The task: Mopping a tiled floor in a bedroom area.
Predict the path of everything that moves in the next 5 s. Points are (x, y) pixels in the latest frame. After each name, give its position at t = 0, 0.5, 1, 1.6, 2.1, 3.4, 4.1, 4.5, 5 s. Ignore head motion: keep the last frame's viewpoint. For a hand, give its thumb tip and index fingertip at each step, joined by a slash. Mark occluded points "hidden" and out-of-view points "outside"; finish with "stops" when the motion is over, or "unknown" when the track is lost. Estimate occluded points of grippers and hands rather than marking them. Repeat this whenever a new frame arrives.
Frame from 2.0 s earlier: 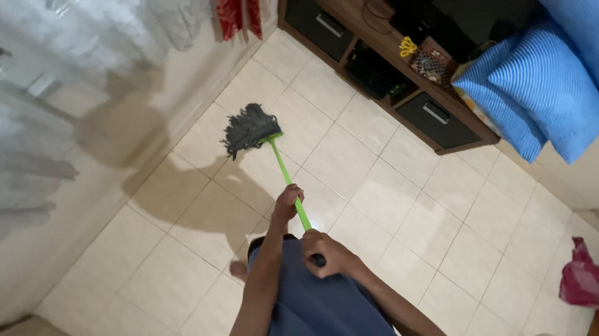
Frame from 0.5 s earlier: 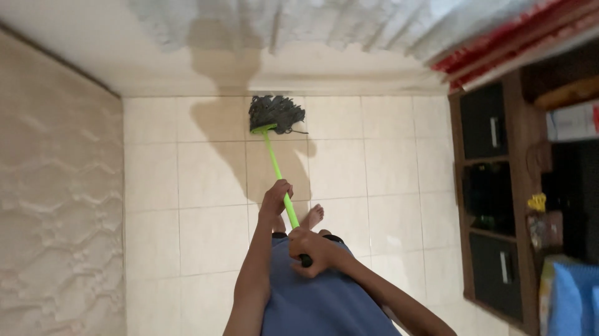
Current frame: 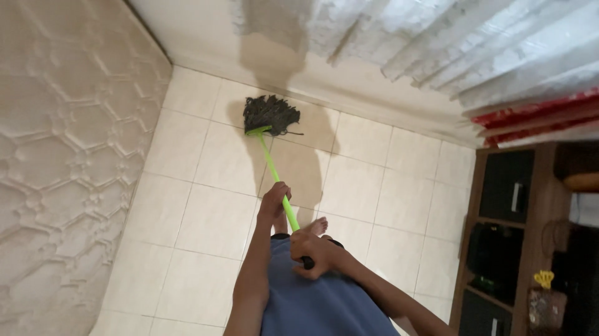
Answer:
green-handled string mop: (270, 161) (263, 177) (263, 178) (291, 164) (338, 170) (391, 247) (373, 216) (363, 193) (342, 184)
left hand: (288, 195)/(286, 195) (291, 204)/(288, 204) (292, 207)/(290, 207) (306, 198)/(304, 199) (340, 203)/(335, 204) (358, 270)/(353, 267) (343, 243)/(343, 242) (346, 225)/(343, 225) (341, 219)/(340, 220)
right hand: (298, 272)/(310, 260) (316, 284)/(326, 269) (322, 281)/(328, 275) (321, 269)/(330, 269) (339, 275)/(350, 279) (320, 306)/(321, 312) (305, 287)/(316, 294) (316, 293)/(329, 293) (347, 304)/(361, 297)

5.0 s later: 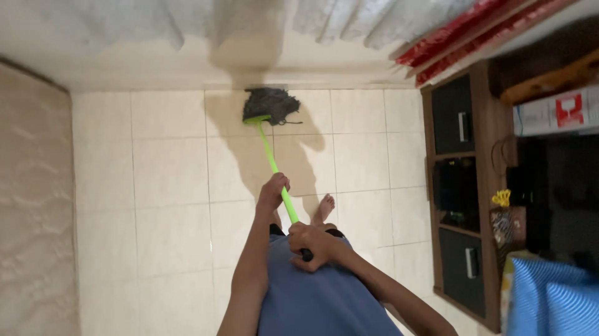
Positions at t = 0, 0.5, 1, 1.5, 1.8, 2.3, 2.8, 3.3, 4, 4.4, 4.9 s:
green-handled string mop: (269, 151) (259, 165) (253, 182) (246, 182) (258, 161) (303, 140) (334, 140) (363, 151) (393, 181) (390, 180) (355, 156)
left hand: (287, 185)/(286, 187) (287, 192)/(286, 192) (290, 203)/(288, 202) (281, 201)/(280, 202) (288, 182)/(286, 185) (323, 168)/(318, 172) (344, 174)/(340, 176) (358, 190)/(353, 191) (372, 216)/(371, 215) (364, 213)/(363, 214) (345, 197)/(345, 197)
right hand: (296, 263)/(308, 252) (324, 262)/(331, 248) (339, 267)/(342, 253) (327, 266)/(332, 261) (321, 252)/(328, 248) (344, 233)/(353, 231) (356, 238)/(364, 238) (360, 249)/(367, 251) (360, 271)/(364, 274) (351, 265)/(357, 271) (338, 254)/(347, 256)

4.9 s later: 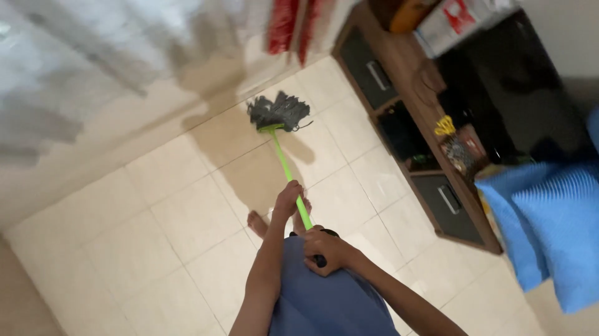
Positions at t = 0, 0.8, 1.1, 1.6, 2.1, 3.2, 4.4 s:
green-handled string mop: (283, 159) (207, 181) (193, 201) (192, 224) (188, 217) (257, 154) (345, 163)
left hand: (302, 196)/(301, 196) (248, 189)/(248, 193) (249, 204)/(241, 205) (243, 216)/(240, 217) (243, 214)/(239, 216) (290, 174)/(288, 177) (346, 203)/(345, 204)
right hand: (308, 264)/(317, 261) (286, 247)/(294, 236) (289, 247)/(293, 234) (296, 252)/(297, 242) (292, 252)/(296, 245) (323, 236)/(332, 232) (349, 265)/(357, 271)

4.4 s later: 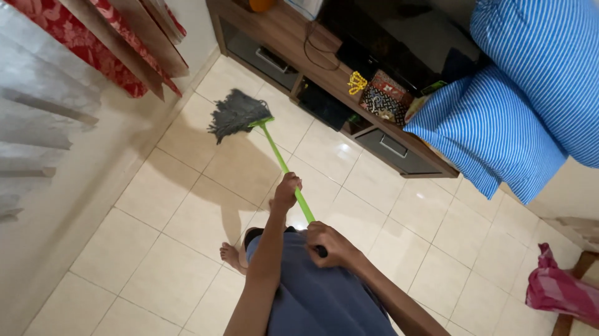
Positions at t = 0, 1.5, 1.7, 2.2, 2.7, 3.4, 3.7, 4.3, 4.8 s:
green-handled string mop: (275, 150) (188, 195) (173, 210) (158, 261) (166, 298) (168, 280) (174, 252) (225, 198) (271, 179)
left hand: (299, 185)/(298, 187) (232, 201)/(233, 206) (221, 209)/(222, 213) (209, 239)/(211, 243) (213, 263)/(216, 265) (218, 251)/(221, 254) (222, 234)/(223, 238) (266, 204)/(265, 207) (300, 197)/(298, 201)
right hand: (310, 249)/(319, 252) (266, 267)/(270, 257) (261, 269)/(264, 257) (271, 302)/(260, 276) (274, 309)/(268, 295) (277, 286)/(275, 281) (279, 276)/(279, 269) (308, 265)/(307, 261) (328, 263)/(331, 261)

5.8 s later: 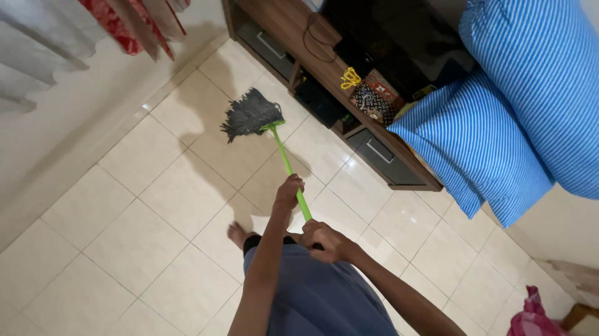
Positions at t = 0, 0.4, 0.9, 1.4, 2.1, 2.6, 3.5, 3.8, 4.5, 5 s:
green-handled string mop: (284, 154) (263, 160) (226, 171) (194, 192) (161, 237) (158, 259) (156, 253) (171, 226) (219, 183) (255, 169)
left hand: (303, 185)/(301, 186) (289, 189)/(288, 190) (258, 190)/(258, 193) (236, 205)/(236, 209) (211, 226)/(215, 229) (209, 239)/(212, 240) (208, 235)/(211, 238) (220, 219)/(221, 222) (259, 193)/(259, 197) (287, 186)/(286, 189)
right hand: (316, 257)/(315, 250) (300, 251)/(304, 244) (272, 256)/(274, 247) (264, 261)/(265, 252) (256, 266)/(254, 257) (256, 270)/(251, 259) (253, 272)/(251, 263) (256, 262)/(256, 258) (292, 241)/(292, 237) (315, 237)/(311, 235)

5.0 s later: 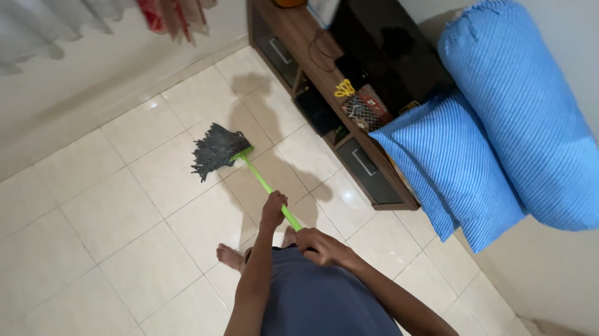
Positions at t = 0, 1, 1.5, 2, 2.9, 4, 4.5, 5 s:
green-handled string mop: (258, 176) (308, 173) (318, 181) (295, 187) (232, 208) (149, 280) (156, 288) (170, 272)
left hand: (287, 198)/(285, 201) (318, 210)/(321, 207) (339, 213)/(330, 219) (325, 212)/(316, 218) (276, 219)/(270, 229) (207, 253)/(208, 264) (213, 264)/(212, 275) (218, 262)/(217, 265)
right hand: (306, 253)/(304, 250) (337, 259)/(337, 259) (345, 258)/(351, 259) (336, 255)/(342, 253) (278, 267)/(287, 267) (226, 292)/(230, 283) (207, 305)/(217, 299) (232, 319)/(246, 310)

